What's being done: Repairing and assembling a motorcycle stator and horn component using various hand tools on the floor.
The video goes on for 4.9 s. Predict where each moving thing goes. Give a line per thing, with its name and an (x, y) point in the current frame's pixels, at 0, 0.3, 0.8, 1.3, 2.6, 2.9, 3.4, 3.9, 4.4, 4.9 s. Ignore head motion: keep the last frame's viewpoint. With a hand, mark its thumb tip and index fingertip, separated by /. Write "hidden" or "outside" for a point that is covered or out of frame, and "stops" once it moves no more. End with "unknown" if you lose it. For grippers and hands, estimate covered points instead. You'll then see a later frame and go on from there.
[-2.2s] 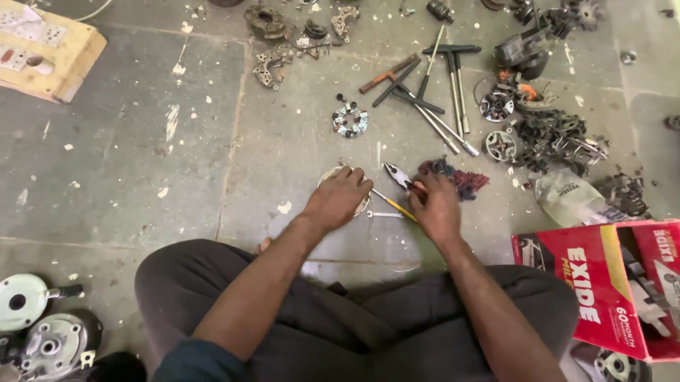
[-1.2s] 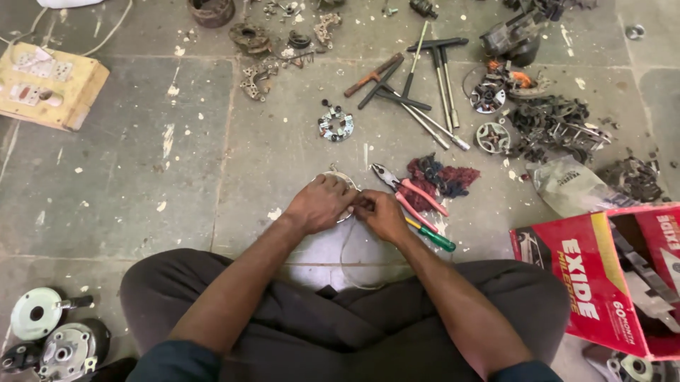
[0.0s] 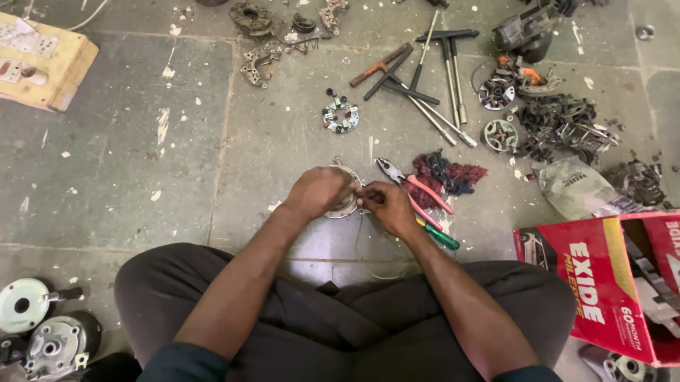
thin grey wire: (363, 263) (366, 262) (366, 261) (366, 260) (366, 259) (367, 260) (366, 259) (383, 236) (386, 233) (385, 192)
left hand: (351, 188)/(342, 185) (351, 196)/(355, 189) (354, 183)/(351, 180) (350, 189)/(342, 186) (351, 192)/(354, 190) (352, 191)/(346, 186) (347, 194)/(353, 188) (349, 184)/(354, 177) (355, 179)/(358, 171) (354, 177)/(356, 170)
right hand: (359, 203)/(360, 195) (360, 202)/(362, 194) (361, 201)/(362, 195) (360, 202)/(361, 196) (362, 203)/(363, 195) (361, 201)/(363, 193) (362, 206)/(361, 195) (368, 197)/(365, 187) (373, 189)/(373, 181) (400, 170)/(395, 164)

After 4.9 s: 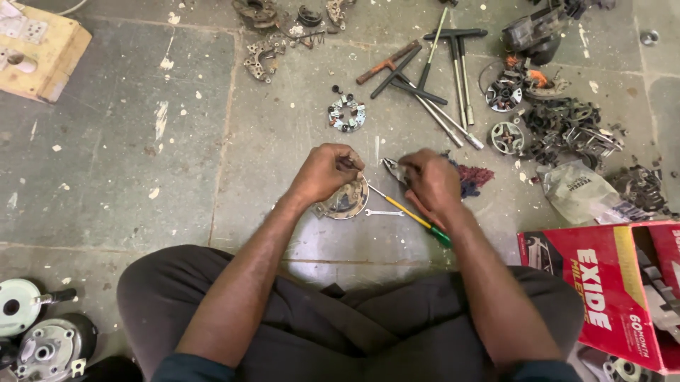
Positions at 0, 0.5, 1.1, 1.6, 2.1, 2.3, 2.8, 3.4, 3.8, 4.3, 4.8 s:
thin grey wire: (388, 191) (388, 149) (405, 169) stops
left hand: (358, 175)/(360, 168) (352, 167)/(353, 158) (356, 191)/(360, 190) (351, 192)/(353, 190) (354, 193)/(361, 190) stops
right hand: (404, 169)/(399, 162) (395, 142)/(384, 130) (384, 190)/(384, 182) (373, 190)/(372, 180) stops

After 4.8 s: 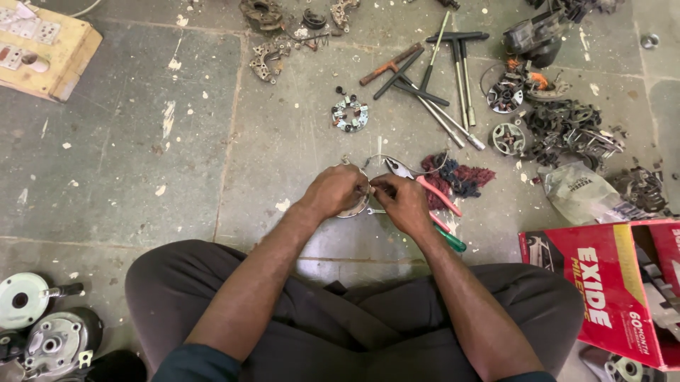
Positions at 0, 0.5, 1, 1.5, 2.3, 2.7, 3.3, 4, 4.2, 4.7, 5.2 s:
round metal horn body: (345, 192) (347, 192) (346, 192) (347, 192) (345, 192) (347, 192) (345, 193) (344, 194) (341, 190) (336, 172) (335, 168)
yellow screwdriver with green handle: (438, 229) (438, 229) (438, 229) (438, 229) (438, 229) (438, 229) (403, 218) (404, 202) (403, 205) (378, 231) (377, 243)
left hand: (360, 195)/(365, 189) (366, 193)/(365, 190) (360, 195)/(364, 187) (361, 198)/(357, 187) (361, 192)/(356, 188) (359, 190)/(357, 188) (357, 199)/(343, 163) (355, 211)/(346, 161) (350, 204)/(339, 162) (341, 187)/(333, 139) (347, 186)/(336, 144)
right hand: (374, 191)/(374, 182) (374, 192)/(375, 183) (374, 191)/(374, 182) (375, 192)/(375, 182) (375, 191)/(374, 182) (396, 181)/(397, 173) (415, 203)/(422, 192) (413, 206)/(408, 198) (413, 215)/(409, 197) (395, 262)/(394, 236) (394, 277)/(392, 251)

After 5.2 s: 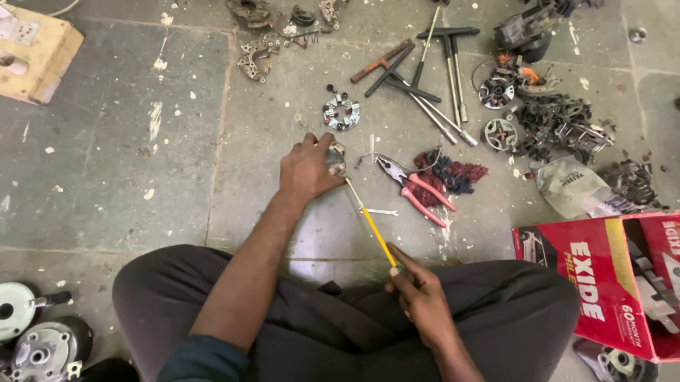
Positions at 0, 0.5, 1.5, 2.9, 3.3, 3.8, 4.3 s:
right hand: (393, 273)/(390, 247) (385, 266)/(384, 240) stops

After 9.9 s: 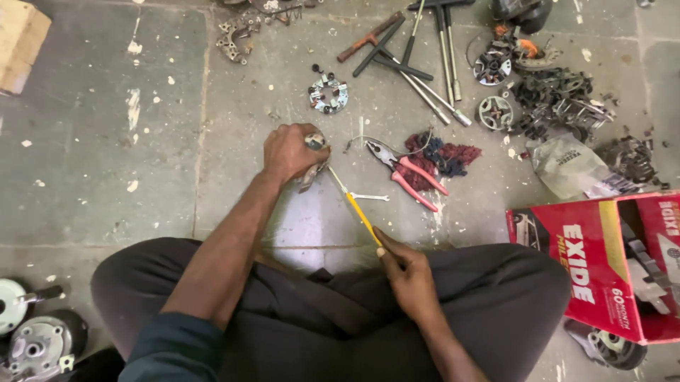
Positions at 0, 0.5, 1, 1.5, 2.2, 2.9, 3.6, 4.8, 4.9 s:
round metal horn body: (312, 160) (311, 159) (307, 157) (305, 173) (316, 181) (319, 178) (322, 180) (327, 177) (327, 177)
yellow screwdriver with green handle: (369, 226) (369, 227) (396, 216) (394, 213) (388, 209) (393, 205) (399, 199) (409, 203) (409, 203)
small silver spanner: (370, 196) (370, 196) (370, 196) (370, 196) (370, 196) (370, 196) (370, 196) (355, 208) (355, 208)
left hand: (327, 152)/(318, 138) (327, 151)/(317, 136) (323, 147)/(313, 134) (318, 156)/(316, 153) (341, 163)/(335, 163) (342, 161)/(328, 146) (326, 206)/(332, 151) (327, 199)/(331, 150) (329, 200)/(332, 151)
right hand: (378, 253)/(375, 229) (381, 251)/(376, 228) (400, 246)/(400, 221) (398, 245)/(400, 220) (394, 243)/(395, 218) (400, 242)/(402, 213) (382, 210)/(377, 198) (349, 198)/(347, 204) (349, 197)/(346, 205)

